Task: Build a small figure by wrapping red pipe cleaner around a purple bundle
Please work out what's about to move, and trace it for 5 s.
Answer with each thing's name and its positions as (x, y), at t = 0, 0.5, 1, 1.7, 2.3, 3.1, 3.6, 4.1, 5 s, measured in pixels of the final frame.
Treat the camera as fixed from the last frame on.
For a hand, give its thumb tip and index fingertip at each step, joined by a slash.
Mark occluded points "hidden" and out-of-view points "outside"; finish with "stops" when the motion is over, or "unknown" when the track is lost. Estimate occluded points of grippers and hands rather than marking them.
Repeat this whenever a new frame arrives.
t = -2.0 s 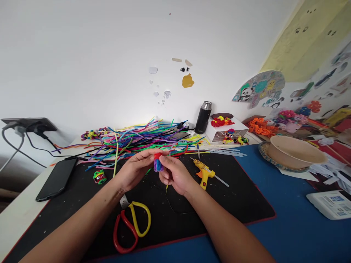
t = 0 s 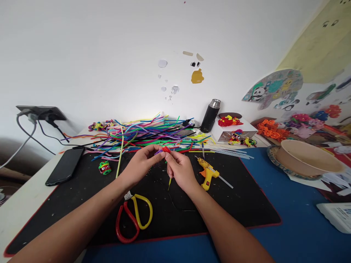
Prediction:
right hand: (165, 152)/(160, 158) (165, 153)/(162, 160) (163, 154)/(163, 162) (164, 153)/(161, 157) (168, 150)/(169, 153) stops

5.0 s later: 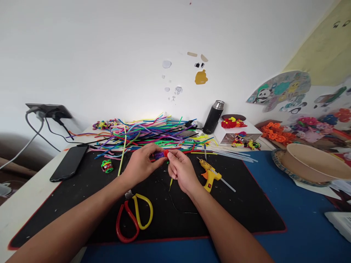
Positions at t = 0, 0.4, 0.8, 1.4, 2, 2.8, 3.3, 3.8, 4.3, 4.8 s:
purple and red pipe cleaner figure: (162, 155) (163, 156) (164, 156) (163, 157) (165, 157) (165, 160) (164, 156) (165, 156) (166, 159) (161, 162)
left hand: (166, 157)/(164, 154) (166, 158)/(165, 155) (166, 159)/(165, 155) (164, 160)/(166, 156) (166, 162)/(169, 156) (167, 166)/(169, 158) (166, 156)/(165, 152) (167, 154)/(165, 153) (169, 156)/(166, 155) (164, 159)/(163, 159)

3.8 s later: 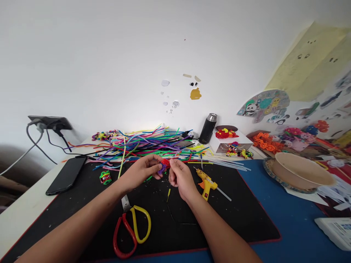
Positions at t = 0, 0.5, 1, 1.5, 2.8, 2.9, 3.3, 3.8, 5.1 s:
purple and red pipe cleaner figure: (163, 166) (165, 169) (160, 172) (137, 169) (137, 163) (138, 162) (143, 159) (148, 163) (155, 168)
long red pipe cleaner: hidden hidden hidden (160, 165) (157, 150) (156, 145) (152, 151) (164, 207) (169, 210)
left hand: (166, 164)/(163, 163) (168, 166)/(165, 165) (163, 169)/(162, 169) (137, 166)/(139, 166) (138, 162)/(139, 158) (139, 162)/(142, 154) (145, 158)/(147, 155) (150, 163)/(153, 155) (166, 170)/(162, 167)
right hand: (171, 158)/(170, 168) (169, 160)/(169, 166) (165, 163)/(167, 170) (170, 163)/(171, 166) (158, 149)/(158, 151) (157, 142)/(159, 146) (154, 136)/(160, 141) (158, 173)/(164, 180) (209, 182)/(213, 195)

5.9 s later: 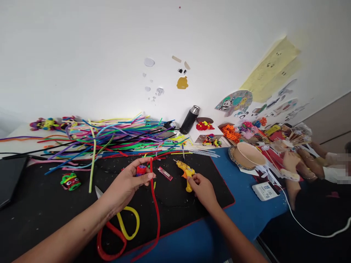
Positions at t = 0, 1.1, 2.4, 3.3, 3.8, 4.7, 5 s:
long red pipe cleaner: (157, 216) (139, 216) (145, 219) (145, 219) (142, 217) (131, 196) (129, 193)
yellow hot glue gun: (188, 173) (174, 160) (174, 166) (175, 168) (173, 169) (172, 152) (169, 158)
left hand: (156, 174)/(150, 160) (141, 179)/(150, 158) (133, 154)/(136, 150) (154, 188)/(145, 192) (149, 186)/(144, 184) (140, 162)/(135, 166) (136, 160)/(131, 165)
right hand: (188, 176)/(192, 184) (177, 163)/(174, 168) (178, 169)/(173, 172) (179, 170)/(174, 173) (179, 170)/(173, 176) (169, 153)/(161, 157) (166, 158)/(158, 168)

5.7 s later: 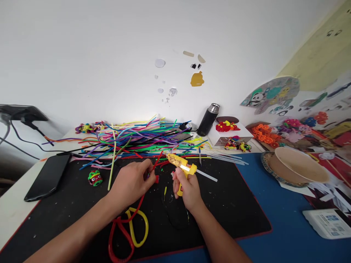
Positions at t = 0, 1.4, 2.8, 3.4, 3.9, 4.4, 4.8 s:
right hand: (177, 167)/(173, 181) (174, 168)/(173, 186) (171, 170)/(174, 191) (168, 172)/(171, 190) (176, 169)/(169, 177) stops

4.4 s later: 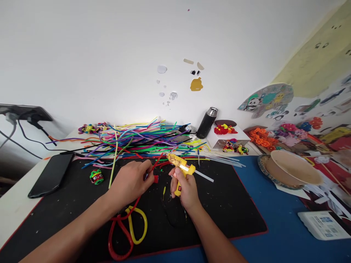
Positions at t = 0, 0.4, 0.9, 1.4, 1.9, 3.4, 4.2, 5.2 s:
purple and red pipe cleaner figure: (155, 179) (155, 179) (155, 179) (155, 179) (155, 179) (155, 179) (152, 163) (152, 165)
long red pipe cleaner: (137, 202) (136, 201) (135, 198) (138, 198) (139, 201) (168, 187) (160, 206) (166, 212)
yellow hot glue gun: (182, 167) (182, 166) (190, 167) (220, 182) (217, 184) (213, 184) stops
left hand: (150, 172)/(148, 176) (149, 171)/(147, 175) (147, 168)/(144, 172) (152, 171)/(147, 176) (157, 175)/(150, 180) (150, 165)/(153, 159) (154, 161)/(155, 159) (154, 162)/(158, 159)
right hand: (177, 167)/(170, 175) (177, 167)/(170, 176) (188, 165)/(178, 172) (221, 173)/(210, 181) (216, 186)/(218, 201) (171, 153)/(170, 160) (161, 167)/(163, 174) (158, 180)/(162, 183)

